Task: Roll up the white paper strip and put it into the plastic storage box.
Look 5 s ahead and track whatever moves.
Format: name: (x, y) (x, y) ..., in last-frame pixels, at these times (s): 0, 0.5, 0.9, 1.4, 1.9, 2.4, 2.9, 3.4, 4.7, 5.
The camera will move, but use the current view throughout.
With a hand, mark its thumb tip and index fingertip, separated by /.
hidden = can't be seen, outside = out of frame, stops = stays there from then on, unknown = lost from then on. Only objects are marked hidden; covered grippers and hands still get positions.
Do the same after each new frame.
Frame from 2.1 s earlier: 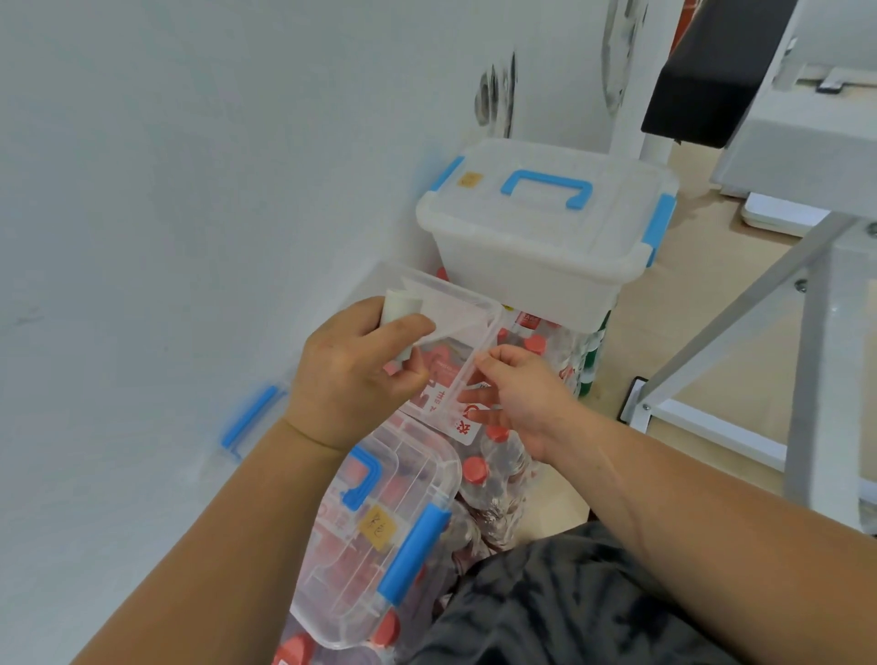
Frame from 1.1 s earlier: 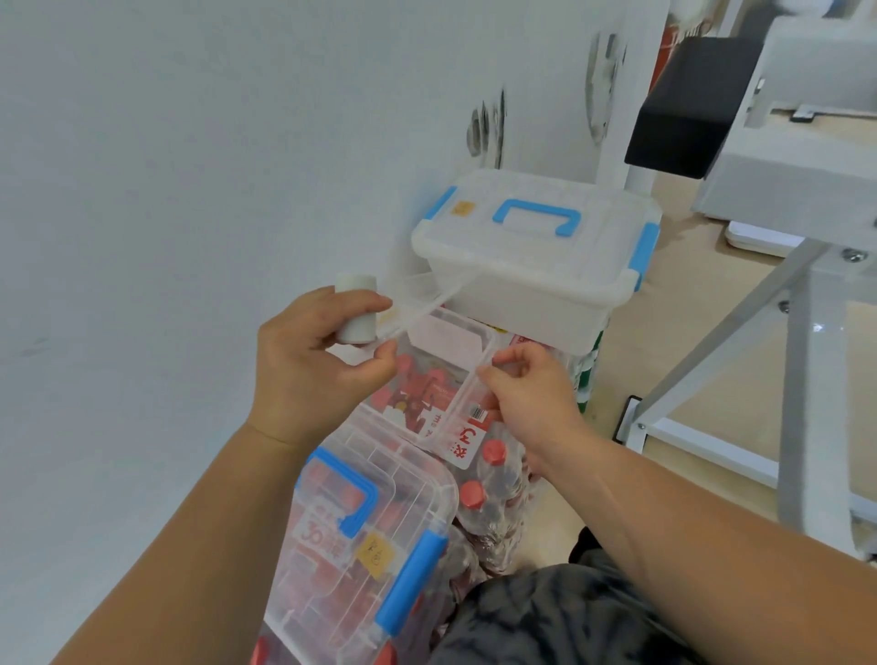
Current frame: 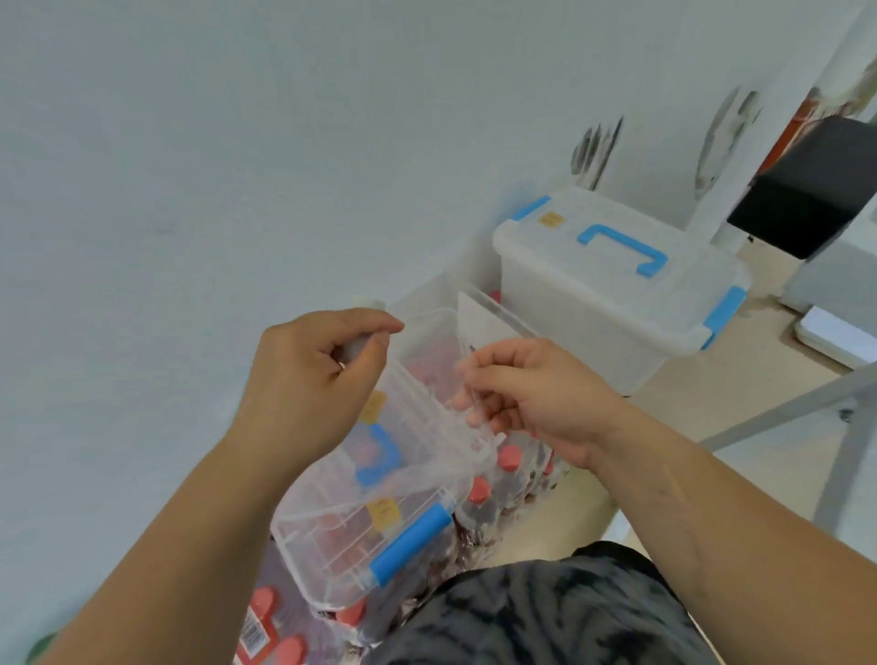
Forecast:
white rolled paper strip: (359, 333) (365, 373) (422, 342) (418, 343) (403, 359) stops
clear plastic lid with yellow sticker: (393, 431) (345, 477) (361, 461) (346, 466) stops
left hand: (378, 330)/(402, 328) (368, 397)/(402, 387) (430, 357)/(403, 339) (386, 358)/(364, 337) (390, 367)/(369, 344) (394, 367)/(372, 337) stops
right hand: (471, 378)/(460, 384) (416, 364)/(420, 358) (432, 346)/(433, 346) (416, 342)/(417, 329) (407, 367)/(400, 347) (393, 364)/(402, 365) (414, 369)/(408, 354) (407, 376)/(413, 358) (403, 362)/(395, 350) (408, 362)/(401, 345)

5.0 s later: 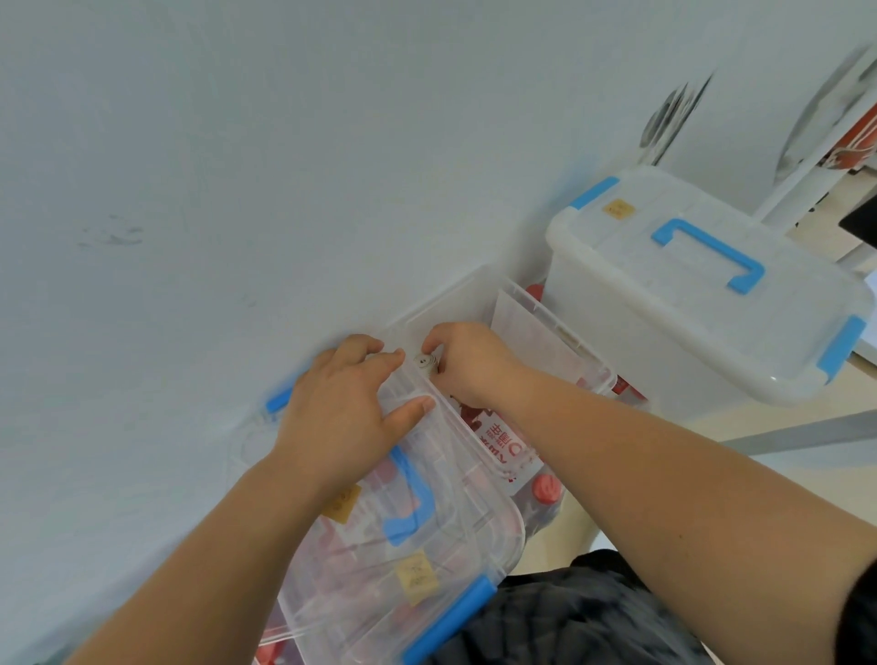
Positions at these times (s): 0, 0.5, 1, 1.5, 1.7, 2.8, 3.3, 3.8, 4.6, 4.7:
white rolled paper strip: (426, 363) (424, 362) (427, 364) (431, 370) (434, 372) (436, 371) (440, 382) stops
clear plastic lid with yellow sticker: (367, 514) (367, 512) (368, 512) (369, 514) (369, 513) (369, 512) (359, 512) (347, 536) (343, 540) (364, 519)
left hand: (428, 393)/(399, 344) (429, 394)/(399, 345) (430, 392)/(401, 343) (430, 393)/(399, 345) (429, 392)/(399, 343) (430, 396)/(401, 343) (412, 400)/(385, 346) (392, 553)/(331, 433) (338, 557)/(263, 461) (352, 527)/(284, 440)
right hand: (434, 372)/(425, 349) (428, 372)/(431, 350) (429, 364)/(439, 374) (428, 372)/(441, 364) (431, 387)/(440, 374) (431, 361)/(449, 372) (417, 328)/(434, 346) (376, 544)/(353, 407) (390, 618)/(323, 434) (408, 607)/(352, 410)

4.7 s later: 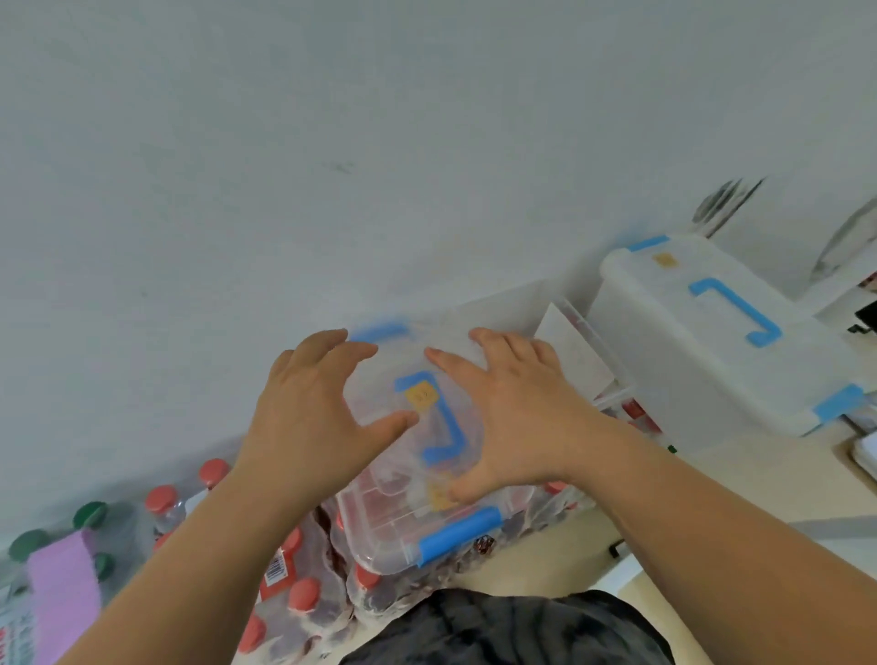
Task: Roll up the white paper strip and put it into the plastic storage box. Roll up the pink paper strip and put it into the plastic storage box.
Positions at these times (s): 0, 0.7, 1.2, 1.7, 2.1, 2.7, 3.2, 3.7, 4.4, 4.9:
clear plastic lid with yellow sticker: (422, 418) (531, 356) (530, 361) (538, 361) (530, 364) (530, 364) (534, 366) (535, 367) (545, 354) (545, 354)
left hand: (415, 417)/(376, 347) (518, 370)/(491, 307) (524, 384)/(484, 321) (529, 403)/(492, 319) (522, 408)/(478, 342) (527, 393)/(509, 311) (524, 405)/(556, 301) (528, 400)/(559, 301) (469, 402)/(440, 355) (120, 597)/(92, 550)
right hand: (442, 489)/(430, 340) (509, 381)/(579, 333) (523, 383)/(578, 327) (544, 395)/(588, 336) (529, 414)/(570, 339) (529, 418)/(576, 334) (534, 407)/(586, 339) (535, 402)/(583, 337) (485, 411)/(499, 340) (96, 610)/(130, 500)

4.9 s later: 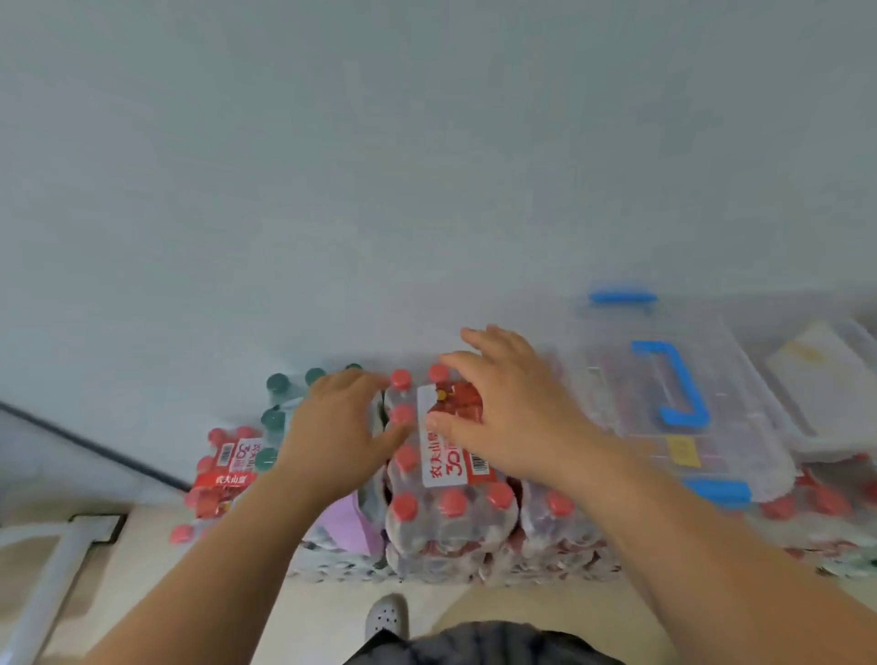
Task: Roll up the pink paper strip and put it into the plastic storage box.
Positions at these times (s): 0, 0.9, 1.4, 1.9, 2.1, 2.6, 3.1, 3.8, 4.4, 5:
pink paper strip: (348, 518) (337, 454) (292, 446) (284, 491) (329, 553) outside outside outside outside outside
left hand: (415, 419)/(390, 384) (315, 425)/(323, 378) (299, 393)/(300, 399) (295, 457)/(293, 463) (325, 516)/(321, 493) (395, 663)/(402, 639) outside (436, 660)/(459, 661) outside outside
right hand: (426, 412)/(440, 353) (341, 386)/(348, 389) (309, 393)/(310, 399) (321, 448)/(304, 448) (368, 526)/(355, 524) (428, 663)/(424, 648) outside outside outside outside/(495, 663)

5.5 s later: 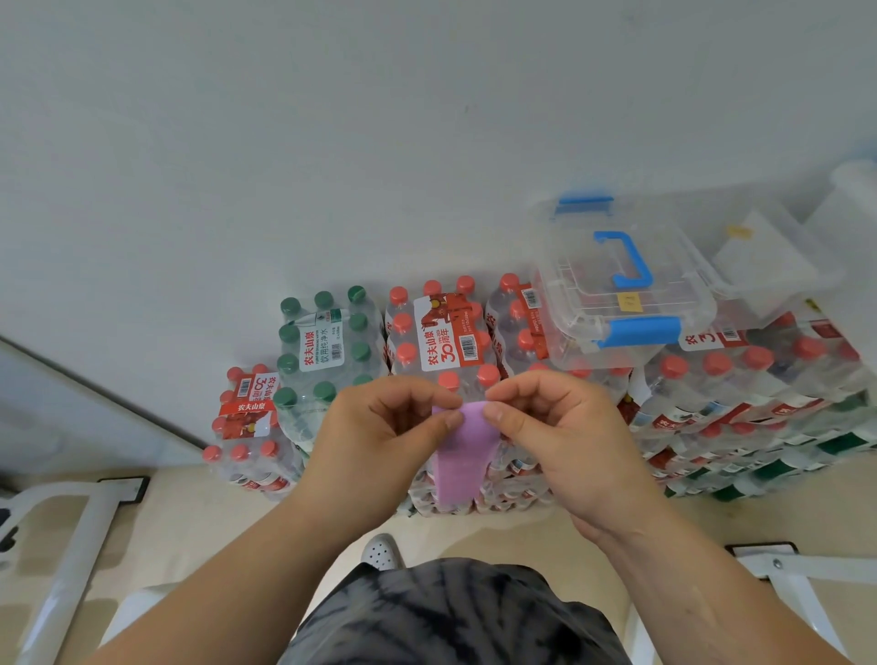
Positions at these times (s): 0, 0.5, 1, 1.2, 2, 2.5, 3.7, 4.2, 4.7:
pink paper strip: (465, 451) (465, 445) (463, 437) (459, 440) (487, 431) (489, 423) (480, 419) (477, 403) (468, 420)
left hand: (453, 416)/(458, 405) (445, 414)/(453, 394) (446, 406)/(451, 380) (455, 406)/(457, 383) (456, 396)/(463, 383) (462, 388)/(481, 375) (460, 380)/(444, 354) (467, 393)/(475, 373) (461, 392)/(465, 366)
right hand: (484, 413)/(485, 398) (482, 415)/(480, 392) (479, 410)/(482, 352) (484, 409)/(481, 362) (488, 395)/(486, 373) (492, 388)/(493, 369) (492, 382)/(504, 353) (492, 371)/(501, 348) (485, 389)/(493, 352)

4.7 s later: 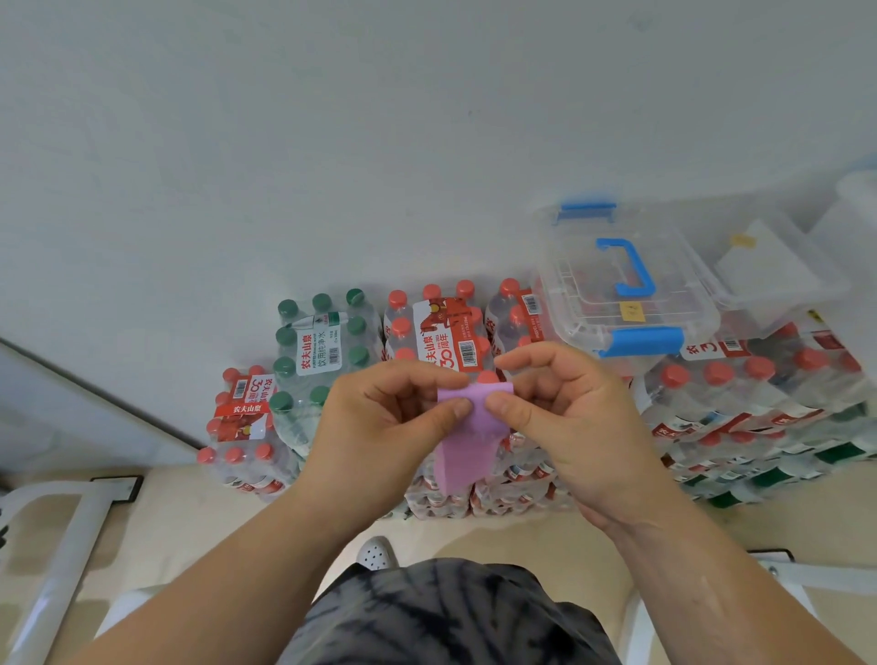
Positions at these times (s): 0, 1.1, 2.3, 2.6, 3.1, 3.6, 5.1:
pink paper strip: (469, 435) (463, 432) (471, 409) (483, 425) (497, 405) (490, 425) (491, 387)
left hand: (462, 405)/(466, 380) (460, 397)/(468, 379) (470, 391)/(471, 369) (473, 388)/(479, 368) (486, 398)/(485, 366) (481, 386)/(482, 363) (455, 350)/(465, 328)
right hand: (487, 402)/(495, 365) (484, 408)/(486, 373) (489, 382)/(497, 358) (492, 386)/(500, 341) (502, 390)/(503, 349) (514, 381)/(502, 345) (498, 381)/(514, 348)

